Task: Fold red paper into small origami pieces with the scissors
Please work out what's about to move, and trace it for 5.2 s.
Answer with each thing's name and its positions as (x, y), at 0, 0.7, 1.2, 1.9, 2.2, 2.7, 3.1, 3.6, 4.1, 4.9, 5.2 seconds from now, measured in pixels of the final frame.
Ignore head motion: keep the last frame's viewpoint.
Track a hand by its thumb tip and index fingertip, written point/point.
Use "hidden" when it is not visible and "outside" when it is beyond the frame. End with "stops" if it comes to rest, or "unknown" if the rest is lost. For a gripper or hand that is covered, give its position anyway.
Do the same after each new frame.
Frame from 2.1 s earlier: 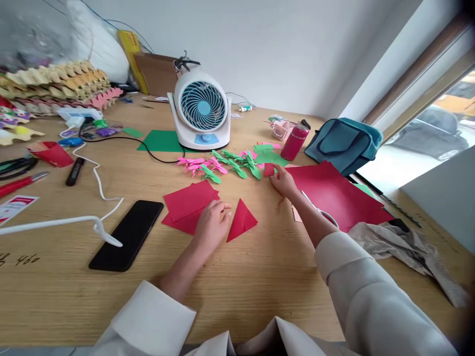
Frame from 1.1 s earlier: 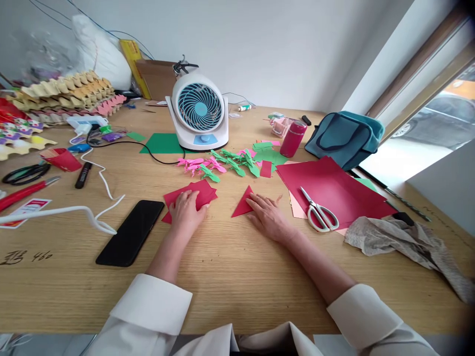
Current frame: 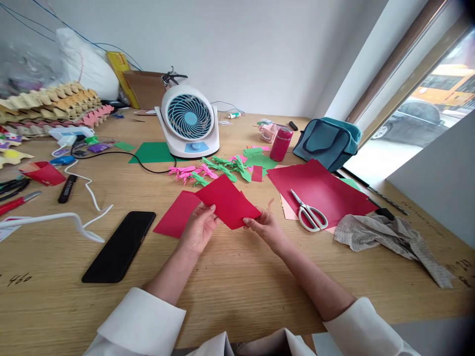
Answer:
red origami paper sheet: (229, 202) (236, 212) (234, 227) (236, 233) (234, 238) (239, 233) (240, 220) (236, 219) (235, 225) (235, 238) (234, 239)
left hand: (218, 205)/(212, 203) (203, 196)/(219, 200) (223, 213)/(222, 212) (220, 219)/(230, 214) (221, 226)/(235, 229) (244, 234)/(242, 235) (235, 225)/(235, 229) (240, 235)/(238, 240) (236, 231)/(235, 234) stops
right hand: (244, 219)/(245, 219) (270, 223)/(257, 221) (257, 236)/(246, 237) (259, 230)/(253, 228) (255, 237)/(254, 234) (247, 243)/(255, 241) (249, 238)/(251, 233) (250, 237)/(244, 229) (249, 236)/(246, 233) (252, 239)/(254, 239) (254, 230)/(256, 230)

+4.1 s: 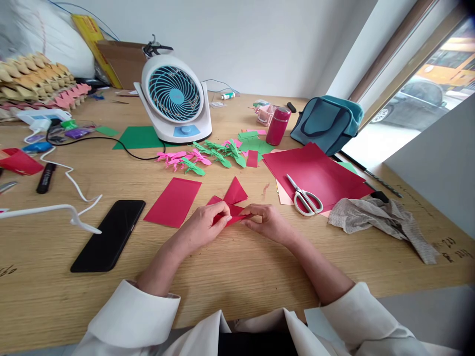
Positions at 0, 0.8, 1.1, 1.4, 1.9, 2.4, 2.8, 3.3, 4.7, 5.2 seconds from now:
red origami paper sheet: (227, 212) (226, 225) (225, 226) (225, 228) (228, 227) stops
right hand: (243, 222)/(240, 219) (244, 225)/(247, 225) (247, 216)/(249, 216) (249, 212)/(247, 199) (249, 206)/(246, 204) (252, 203)/(252, 204) (253, 203)/(254, 203) (254, 203)/(253, 203) (255, 200)/(255, 205) (256, 198)/(255, 206)

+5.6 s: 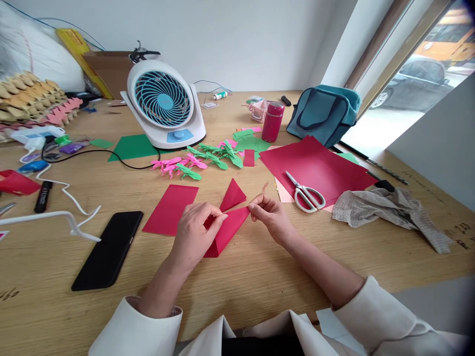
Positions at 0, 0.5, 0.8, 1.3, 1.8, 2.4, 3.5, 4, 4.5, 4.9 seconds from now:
red origami paper sheet: (225, 231) (225, 240) (225, 246) (225, 249) (227, 249) (235, 239) (224, 242) stops
left hand: (224, 214)/(221, 220) (229, 221)/(227, 223) (231, 227)/(232, 229) (232, 228)/(232, 230) (228, 228)/(232, 231) (243, 246)/(240, 241) (254, 270)/(246, 237) (261, 273)/(246, 236) (265, 274)/(245, 237) (263, 282)/(239, 243)
right hand: (248, 205)/(252, 209) (252, 218)/(247, 223) (255, 223)/(245, 229) (258, 225)/(248, 231) (258, 225)/(249, 231) (255, 233)/(249, 238) (262, 247)/(246, 241) (264, 251)/(249, 241) (264, 255)/(250, 242) (258, 260)/(249, 246)

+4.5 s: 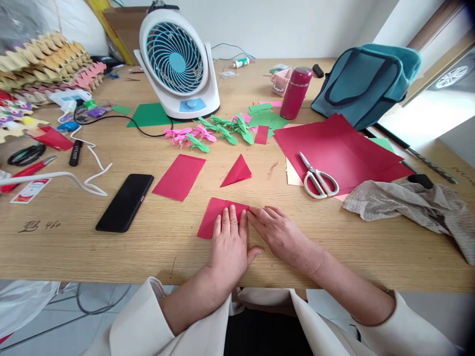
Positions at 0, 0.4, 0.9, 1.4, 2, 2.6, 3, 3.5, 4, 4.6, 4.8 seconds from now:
red origami paper sheet: (221, 216) (222, 216) (224, 216) (229, 221) (233, 257) (236, 223) (247, 185) (242, 168) (240, 170) (235, 167) (235, 167)
left hand: (258, 248)/(244, 212) (255, 255)/(238, 216) (239, 265)/(226, 226) (221, 247)/(222, 231) (194, 252)/(203, 237) (237, 231)/(239, 244) (248, 194)/(242, 207) (243, 181)/(232, 190) (223, 165)/(216, 175) (228, 170)/(221, 176) (229, 172)/(225, 178)
right hand: (260, 230)/(247, 217) (253, 234)/(246, 220) (256, 241)/(258, 210) (252, 252)/(246, 225) (261, 287)/(256, 292) (260, 270)/(251, 270) (257, 214)/(255, 216) (236, 192)/(243, 198) (240, 197)/(246, 204) (240, 201)/(247, 210) (239, 205)/(250, 211)

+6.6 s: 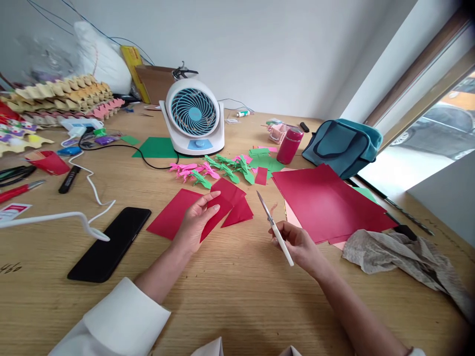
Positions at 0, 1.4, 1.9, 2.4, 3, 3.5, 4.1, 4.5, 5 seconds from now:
red origami paper sheet: (221, 204) (256, 236) (254, 229) (252, 220) (258, 230) (254, 232) (247, 245) stops
white-handled scissors: (275, 229) (287, 216) (309, 209) (314, 216) stops
left hand: (222, 206)/(219, 193) (245, 237)/(239, 250) (242, 230)/(239, 242) (243, 226)/(244, 236) (246, 232)/(246, 235) (244, 229)/(243, 230) (242, 241)/(241, 239) (239, 240)/(243, 243) (239, 248)/(245, 248)
right hand: (269, 239)/(273, 240) (273, 232)/(280, 224) (311, 214)/(314, 210) (270, 234)/(263, 231) (260, 236)/(259, 232) (274, 225)/(273, 221) (256, 252)/(246, 248) stops

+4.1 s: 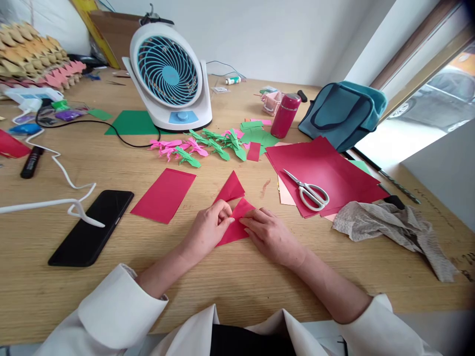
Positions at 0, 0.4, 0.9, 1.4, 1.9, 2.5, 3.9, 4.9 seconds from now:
red origami paper sheet: (237, 222) (238, 221) (239, 221) (241, 221) (242, 221) (245, 218) (244, 223) (238, 309)
left hand: (232, 219)/(231, 217) (229, 219)/(234, 221) (229, 226)/(237, 225) (230, 256)/(240, 233) (229, 281)/(244, 237) (243, 279)/(256, 233) (236, 234)/(228, 226) (209, 330)/(228, 308)
right hand: (247, 229)/(237, 225) (246, 229)/(238, 227) (248, 227)/(238, 226) (256, 222)/(243, 222) (260, 221)/(243, 222) (261, 218)/(246, 223) (264, 209)/(255, 202) (255, 236)/(246, 219)

